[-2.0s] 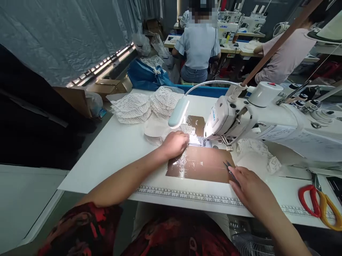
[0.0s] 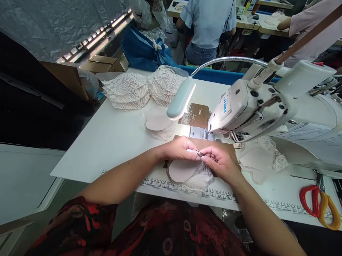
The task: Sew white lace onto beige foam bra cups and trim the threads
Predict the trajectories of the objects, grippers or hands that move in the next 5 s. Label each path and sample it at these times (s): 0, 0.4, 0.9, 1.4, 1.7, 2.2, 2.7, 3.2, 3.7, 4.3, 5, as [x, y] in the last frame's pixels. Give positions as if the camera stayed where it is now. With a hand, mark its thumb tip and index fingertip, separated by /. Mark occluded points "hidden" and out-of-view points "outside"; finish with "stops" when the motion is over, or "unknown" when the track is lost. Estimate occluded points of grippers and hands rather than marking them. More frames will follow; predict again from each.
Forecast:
small black thread snips: [200, 154] [205, 157] [217, 161] [209, 159] [202, 158] [211, 158] [222, 151] [210, 153] [207, 152] [207, 154] [206, 155]
beige foam bra cup with white lace: [188, 171] [191, 176] [196, 173] [188, 177] [189, 177] [193, 172] [194, 157] [196, 160] [193, 160] [191, 153] [190, 150]
left hand: [203, 160]/[194, 162] [190, 163]/[196, 159] [181, 162]/[182, 159] [195, 162]/[194, 161] [198, 161]/[198, 160] [199, 155]/[200, 153] [199, 138]/[199, 138] [201, 141]/[206, 141] [200, 151]/[205, 141] [199, 147]/[204, 144] [200, 147]/[205, 144]
right hand: [202, 157]/[199, 155] [199, 160]/[197, 155] [209, 164]/[210, 167] [211, 159]/[203, 156] [202, 163]/[198, 159] [203, 158]/[211, 161] [217, 151]/[211, 148] [211, 155]/[204, 143] [210, 153]/[205, 143] [214, 154]/[205, 144] [213, 156]/[204, 145]

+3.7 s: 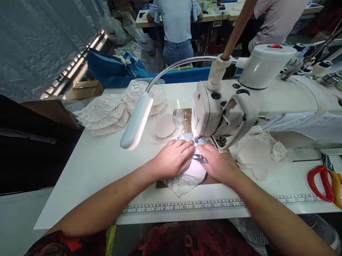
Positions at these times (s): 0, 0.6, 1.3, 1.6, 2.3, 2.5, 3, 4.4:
small black thread snips: [201, 159] [201, 161] [200, 162] [200, 163] [203, 165] [199, 183] [213, 179] [186, 163]
beige foam bra cup with white lace: [187, 171] [183, 163] [181, 160] [180, 159] [181, 166] [175, 197] [210, 199] [201, 205]
beige foam bra cup with white lace: [165, 127] [165, 127] [165, 127] [165, 127] [165, 127] [165, 127] [169, 164] [166, 188]
left hand: [191, 161]/[195, 147] [189, 157]/[195, 151] [190, 156]/[195, 151] [189, 154]/[194, 149] [188, 162]/[192, 151] [181, 162]/[187, 154] [175, 149]/[173, 151] [184, 170]/[182, 171]
right hand: [203, 159]/[197, 148] [207, 160]/[197, 150] [208, 161]/[196, 151] [207, 160]/[195, 150] [208, 164]/[193, 156] [202, 174]/[188, 172] [217, 178]/[211, 183] [186, 166]/[185, 164]

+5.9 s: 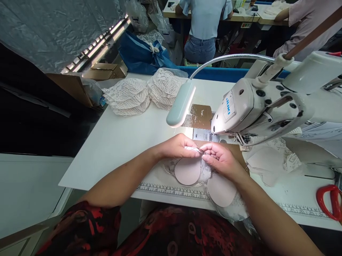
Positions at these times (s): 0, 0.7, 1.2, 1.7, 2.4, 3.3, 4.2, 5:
small black thread snips: [202, 151] [241, 179] [182, 137] [221, 162] [267, 190] [269, 186] [253, 188] [264, 188]
beige foam bra cup with white lace: [223, 192] [224, 192] [168, 140] [164, 90] [166, 86] stops
beige foam bra cup with white lace: [186, 171] [186, 168] [144, 124] [135, 94] [127, 89] stops
beige foam bra cup with white lace: hidden hidden hidden hidden [284, 160] [280, 161] [180, 183] [183, 175]
beige foam bra cup with white lace: hidden hidden hidden hidden [273, 154] [267, 155] [177, 168] [145, 163]
left hand: [201, 156]/[195, 159] [191, 135]/[198, 148] [135, 121]/[134, 121] [137, 103]/[132, 85] [251, 170]/[276, 165] [267, 162]/[266, 161] [177, 157]/[177, 141] [134, 149]/[142, 148]
right hand: [203, 156]/[200, 152] [229, 181]/[234, 183] [175, 140]/[168, 135] [175, 118]/[168, 111] [274, 194]/[264, 183] [282, 193]/[271, 178] [248, 193]/[249, 177] [183, 178]/[182, 171]

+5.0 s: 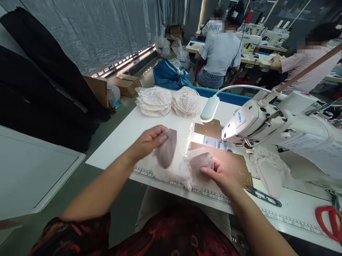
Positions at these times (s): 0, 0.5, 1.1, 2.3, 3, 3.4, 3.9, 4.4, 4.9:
beige foam bra cup with white lace: [199, 166] [233, 178] [221, 208] [219, 179] [214, 164] [212, 181] [207, 176] [208, 177] [213, 179]
beige foam bra cup with white lace: [167, 152] [153, 144] stops
left hand: [168, 135]/[170, 137] [200, 190]/[210, 157] [218, 226]/[226, 182] [205, 178]/[204, 175] [203, 166]/[211, 161] [209, 186]/[210, 156] [214, 180]/[210, 174] [214, 169]/[209, 174] [222, 171]/[219, 176]
right hand: [199, 166]/[197, 163] [223, 198]/[219, 194] [214, 202]/[212, 205] [236, 171]/[232, 177] [225, 168]/[224, 167] [215, 186]/[218, 187] [214, 173]/[215, 178] [214, 170]/[213, 170] [222, 173]/[224, 179]

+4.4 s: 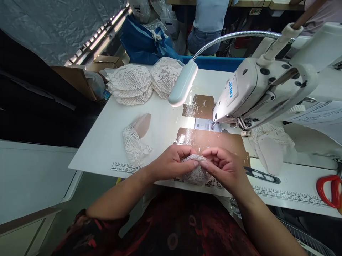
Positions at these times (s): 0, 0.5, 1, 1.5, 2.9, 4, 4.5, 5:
beige foam bra cup with white lace: [196, 169] [200, 172] [195, 166] [194, 128] [195, 129] [177, 138] [177, 138] [140, 131]
beige foam bra cup with white lace: [136, 139] [136, 139] [136, 139] [136, 139] [136, 139] [124, 142] [198, 179] [226, 160]
left hand: [200, 163]/[195, 167] [207, 167]/[205, 171] [198, 144]/[191, 150] [218, 139]/[211, 144] [209, 131]/[213, 128] [120, 132]/[122, 130] [179, 149]/[188, 142] [172, 159]/[171, 134]
right hand: [200, 163]/[201, 161] [208, 167]/[211, 173] [218, 157]/[216, 156] [227, 142]/[220, 141] [222, 141]/[210, 132] [218, 143]/[212, 137] [202, 168]/[196, 158] [212, 186]/[204, 183]

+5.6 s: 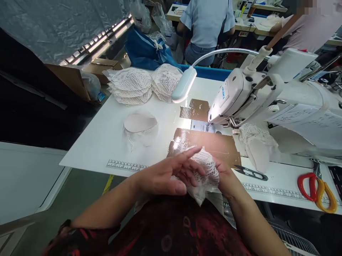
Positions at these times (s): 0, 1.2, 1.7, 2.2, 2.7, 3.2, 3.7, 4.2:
beige foam bra cup with white lace: [203, 174] [194, 154] [186, 171] [190, 170] [193, 174] [193, 177] [164, 122] [192, 128]
left hand: [185, 185]/[199, 148] [195, 176]/[198, 165] [181, 182]/[186, 151] [189, 169]/[195, 163] [195, 160]/[192, 167] [200, 164]/[196, 169] [170, 119]/[165, 125] [209, 143]/[203, 149]
right hand: [201, 169]/[196, 165] [205, 157]/[206, 164] [195, 168]/[194, 167] [197, 159]/[199, 164] [197, 158]/[196, 157] [202, 159]/[203, 165] [226, 148]/[222, 145] [213, 143]/[204, 142]

